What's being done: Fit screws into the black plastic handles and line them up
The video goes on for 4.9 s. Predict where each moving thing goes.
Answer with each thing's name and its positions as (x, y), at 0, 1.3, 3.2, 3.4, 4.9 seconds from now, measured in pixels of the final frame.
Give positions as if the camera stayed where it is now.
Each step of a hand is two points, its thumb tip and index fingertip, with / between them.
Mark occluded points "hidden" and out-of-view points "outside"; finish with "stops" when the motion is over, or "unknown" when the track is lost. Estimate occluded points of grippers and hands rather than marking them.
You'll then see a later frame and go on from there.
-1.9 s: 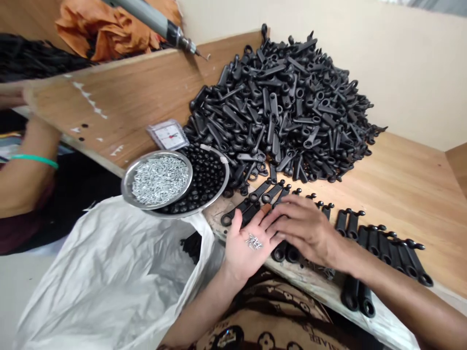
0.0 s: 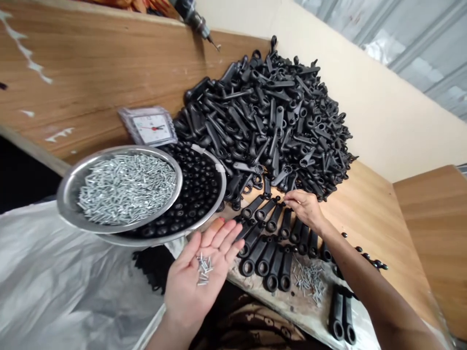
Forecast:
handful of small silver screws: (204, 268) (216, 259) (290, 313) (280, 304) (245, 284)
left hand: (205, 235)/(221, 221) (216, 229)/(230, 216) (287, 263)/(317, 268) (280, 256)/(306, 262) (240, 237)/(268, 238)
right hand: (288, 199)/(284, 203) (282, 198)/(278, 202) (306, 312)/(300, 314) (296, 312)/(288, 312) (265, 278)/(252, 274)

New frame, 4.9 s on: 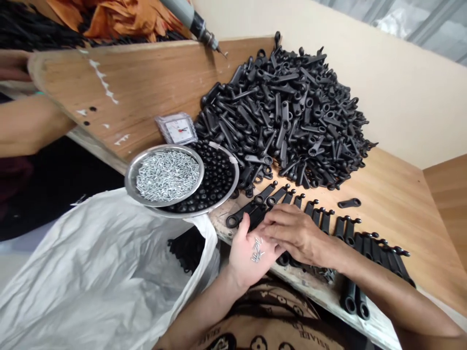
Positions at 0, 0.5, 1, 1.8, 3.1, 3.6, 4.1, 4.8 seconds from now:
handful of small silver screws: (257, 250) (279, 281) (289, 284) (270, 268) (251, 262) (257, 258) (274, 279) (272, 259)
left hand: (252, 214)/(276, 214) (275, 238)/(302, 242) (289, 242)/(322, 257) (266, 228)/(295, 232) (245, 226)/(275, 226) (247, 220)/(276, 220) (269, 235)/(293, 243) (266, 223)/(288, 226)
right hand: (273, 243)/(262, 241) (288, 276)/(284, 278) (319, 234)/(314, 240) (310, 232)/(302, 233) (294, 219)/(295, 225) (293, 234)/(286, 232) (281, 272)/(273, 270) (283, 255)/(271, 252)

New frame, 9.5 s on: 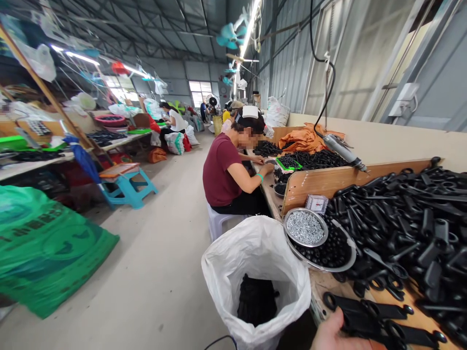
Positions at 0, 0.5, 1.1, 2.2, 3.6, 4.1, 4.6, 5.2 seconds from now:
handful of small silver screws: hidden hidden (332, 305) hidden (336, 308) (335, 305) (323, 298) (329, 312)

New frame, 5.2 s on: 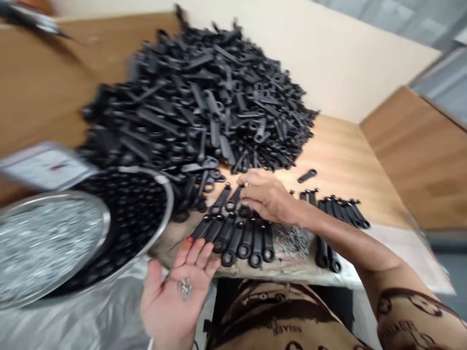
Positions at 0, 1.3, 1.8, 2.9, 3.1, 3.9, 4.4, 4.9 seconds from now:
black plastic handle: (307, 176) (307, 176) (306, 174) (154, 333) (154, 336) (336, 304) (339, 260) (337, 262)
small black ball knob: hidden hidden hidden hidden hidden (365, 302) (359, 268) (358, 267)
left hand: (161, 258)/(189, 239) (329, 248)/(332, 234) (342, 270)/(337, 235) (163, 316)/(182, 291) (163, 311)/(181, 288) (351, 304)/(338, 278) (347, 262)/(338, 253) (340, 261)/(331, 244)
right hand: (246, 202)/(245, 205) (361, 209)/(351, 208) (316, 175)/(313, 177) (137, 207)/(129, 203) (122, 207)/(126, 202) (384, 303)/(363, 297) (365, 277)/(357, 268) (349, 269)/(335, 259)

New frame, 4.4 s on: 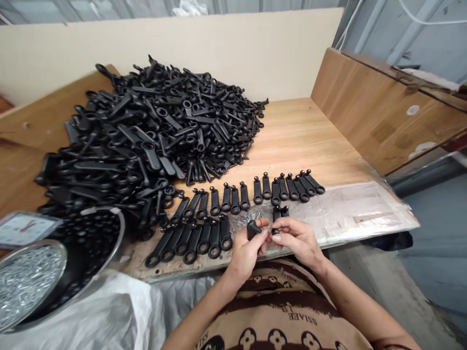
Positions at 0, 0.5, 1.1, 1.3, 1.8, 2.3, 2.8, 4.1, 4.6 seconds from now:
black plastic handle: (253, 230) (255, 232) (270, 229) (270, 232) (307, 227) (290, 230) hidden (297, 220) hidden
black plastic handle: hidden hidden hidden hidden hidden hidden hidden (111, 287) (117, 302)
small black ball knob: (275, 231) (277, 230) (279, 229) (279, 231) (311, 214) hidden hidden (295, 206) hidden
left hand: (267, 229)/(268, 224) (267, 231)/(264, 219) (265, 232)/(269, 213) (268, 231)/(267, 214) (298, 242)/(285, 204) (178, 270)/(155, 252) (142, 281)/(132, 269) (117, 281)/(135, 263) (124, 290)/(132, 275)
right hand: (275, 237)/(270, 232) (272, 234)/(263, 230) (281, 232)/(275, 226) (281, 233)/(275, 229) (311, 217)/(305, 215) (289, 205)/(297, 208) (158, 214)/(162, 213) (199, 240)/(200, 242) (157, 212)/(158, 216)

